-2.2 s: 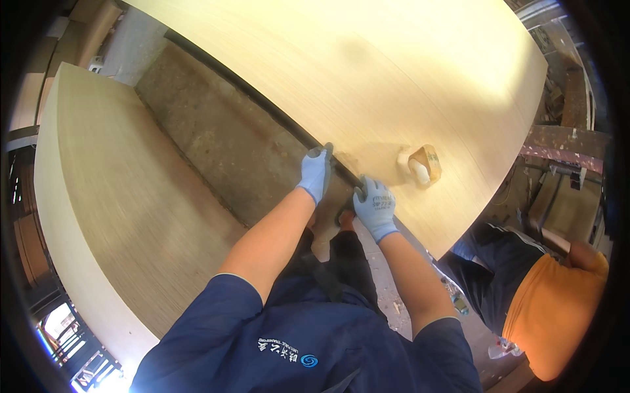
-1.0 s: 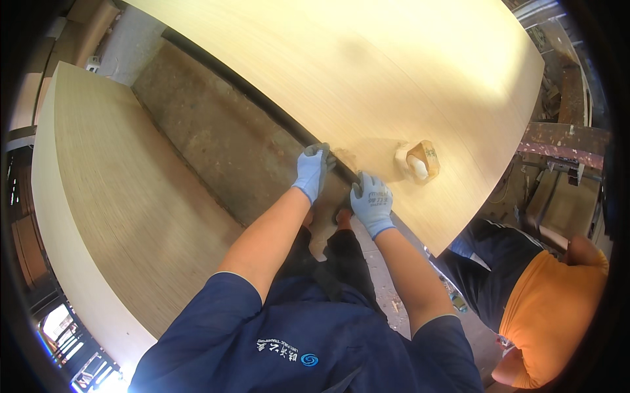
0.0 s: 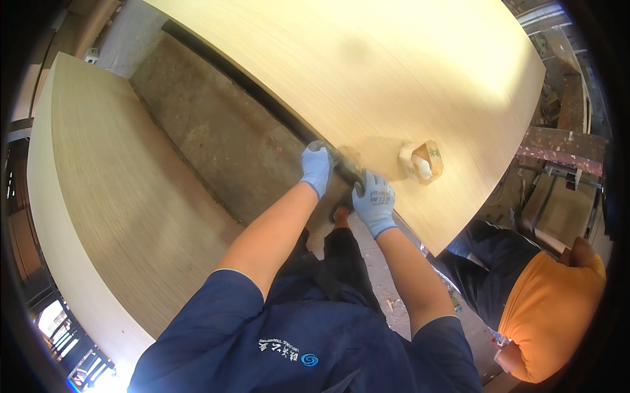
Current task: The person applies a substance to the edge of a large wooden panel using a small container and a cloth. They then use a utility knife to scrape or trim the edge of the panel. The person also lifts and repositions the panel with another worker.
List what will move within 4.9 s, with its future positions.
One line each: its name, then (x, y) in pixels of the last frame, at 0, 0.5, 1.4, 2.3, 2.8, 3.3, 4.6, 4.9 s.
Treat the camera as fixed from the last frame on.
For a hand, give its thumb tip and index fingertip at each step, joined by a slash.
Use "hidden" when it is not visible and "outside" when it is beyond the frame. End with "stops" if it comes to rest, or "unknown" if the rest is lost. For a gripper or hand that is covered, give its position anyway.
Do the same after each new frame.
metal utility knife blade: (338, 160) (297, 179) (286, 195) (342, 152) stops
left hand: (327, 145)/(328, 141) (283, 165)/(285, 159) (269, 180)/(269, 173) (328, 165)/(328, 157) (334, 160)/(332, 155) (330, 163)/(334, 150) (328, 163)/(336, 148) (333, 166)/(338, 153)
right hand: (358, 188)/(364, 172) (339, 176)/(354, 151) (337, 208)/(333, 192) (363, 144)/(358, 133) (357, 146)/(350, 138) (358, 148)/(351, 143) stops

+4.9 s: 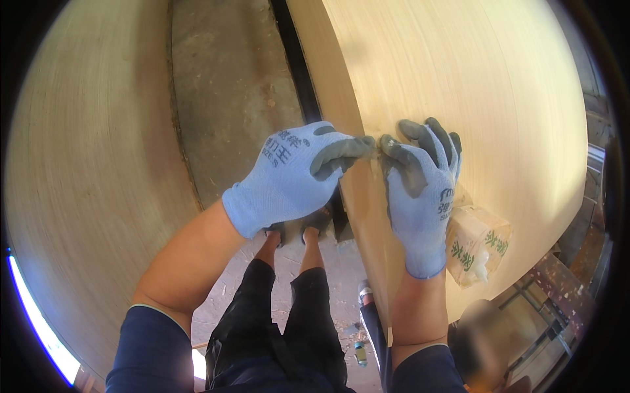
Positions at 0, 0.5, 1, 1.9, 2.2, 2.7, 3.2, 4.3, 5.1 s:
small open carton holding a glue bottle: (478, 246) (478, 246) (478, 246) (478, 246) (478, 246) (478, 246) (478, 246) (478, 246) (529, 220)
metal utility knife blade: (372, 150) (373, 160) (381, 146) (388, 141) (392, 141) (399, 150) (290, 149) hidden hidden
left hand: (339, 164)/(360, 149) (335, 181)/(360, 159) (346, 159)/(369, 138) (355, 161)/(379, 139) (358, 163)/(383, 140) (356, 169)/(389, 145) (274, 169)/(273, 140) (323, 207)/(328, 190) (482, 172)/(471, 152)
right hand: (394, 165)/(389, 148) (394, 170)/(391, 162) (397, 169)/(397, 142) (403, 160)/(405, 139) (408, 158)/(408, 137) (416, 162)/(415, 148) (337, 269)/(328, 242) (390, 262)/(393, 241) (538, 225)/(554, 200)

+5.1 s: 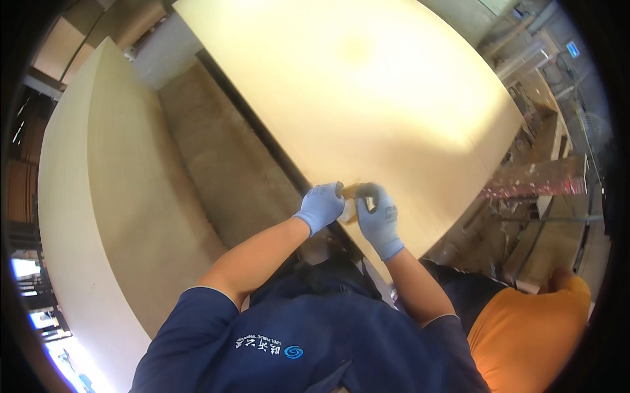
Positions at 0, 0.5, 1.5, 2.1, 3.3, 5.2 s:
small open carton holding a glue bottle: (354, 201) (211, 160) (187, 140) (184, 98) outside hidden
left hand: (339, 195)/(338, 189) (194, 160)/(198, 153) (174, 146)/(175, 142) (175, 104)/(176, 99) outside (210, 40)/(203, 50)
right hand: (360, 200)/(364, 188) (292, 199)/(311, 182) (292, 81)/(310, 79) (361, 127)/(368, 145) (266, 48)/(268, 52) (211, 47)/(218, 49)

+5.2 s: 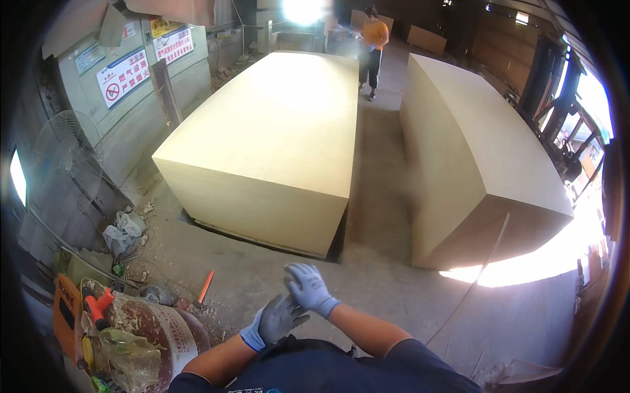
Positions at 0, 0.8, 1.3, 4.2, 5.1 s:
large pale plywood panel: (487, 123) (487, 123) (522, 107) (380, 88) (276, 136)
left hand: (279, 296)/(301, 297) (434, 210)/(435, 206) (491, 195)/(494, 183) (372, 226)/(381, 230) (329, 214)/(315, 210)
right hand: (289, 284)/(288, 268) (487, 253)/(493, 248) (494, 218)/(503, 203) (394, 8)/outside (343, 169)/(342, 159)

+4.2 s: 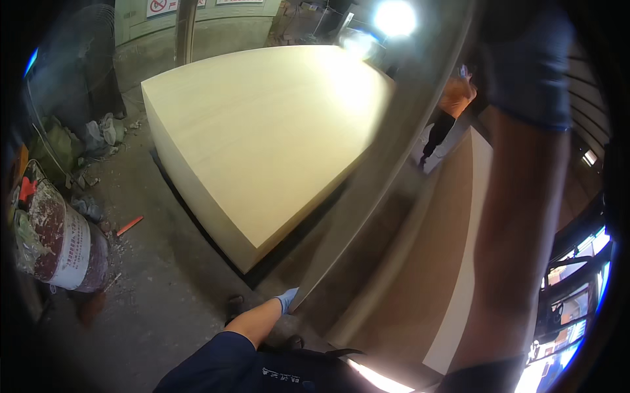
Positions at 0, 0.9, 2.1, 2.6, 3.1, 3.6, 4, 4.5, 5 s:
large pale plywood panel: (399, 147) (249, 135) (346, 129) stops
large pale plywood panel: hidden (455, 175) (455, 175) (455, 175) (485, 308) (464, 299) (452, 284) (436, 270) (464, 263)
left hand: (304, 286)/(312, 295) (243, 258)/(234, 241) (263, 287)/(264, 272) (422, 328)/(427, 314) (432, 316)/(434, 303) (329, 300)/(327, 301) (236, 214)/(239, 215) (225, 215)/(213, 221) (262, 271)/(255, 272)
right hand: (487, 23)/(488, 7) (308, 211)/(315, 199) (455, 326)/(464, 325) (436, 378)/(458, 367) (429, 376)/(453, 362) (394, 364)/(416, 345) outside outside unknown

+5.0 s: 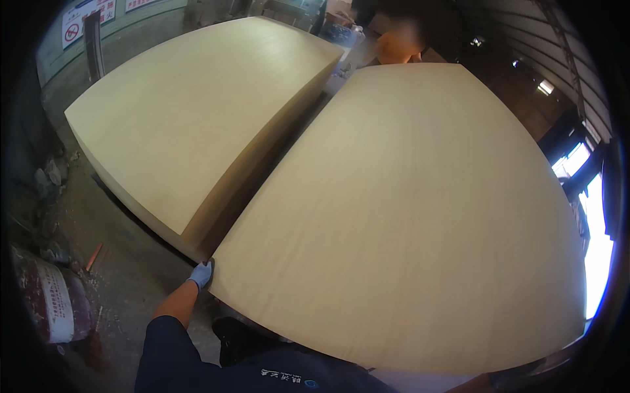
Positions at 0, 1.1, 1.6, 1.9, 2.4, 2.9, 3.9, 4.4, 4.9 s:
large pale plywood panel: (413, 201) (188, 115) (182, 119) (185, 118) (184, 109) stops
large pale plywood panel: hidden (427, 113) (427, 113) (427, 113) (427, 113) (427, 113) (427, 113) (459, 260) (451, 258)
left hand: (210, 260)/(206, 263) (164, 264)/(163, 257) (156, 247)/(151, 238) (171, 223)/(169, 214) (148, 189)/(139, 176) (187, 240)/(179, 220) (288, 308)/(287, 297) (378, 320)/(349, 331) (361, 322)/(337, 325)
right hand: (535, 347)/(536, 342) (208, 231)/(211, 206) (236, 173)/(237, 160) (256, 159)/(255, 147) (229, 264)/(218, 258) (301, 284)/(299, 279) (416, 324)/(427, 312) (380, 345)/(404, 325) (377, 333)/(398, 317)

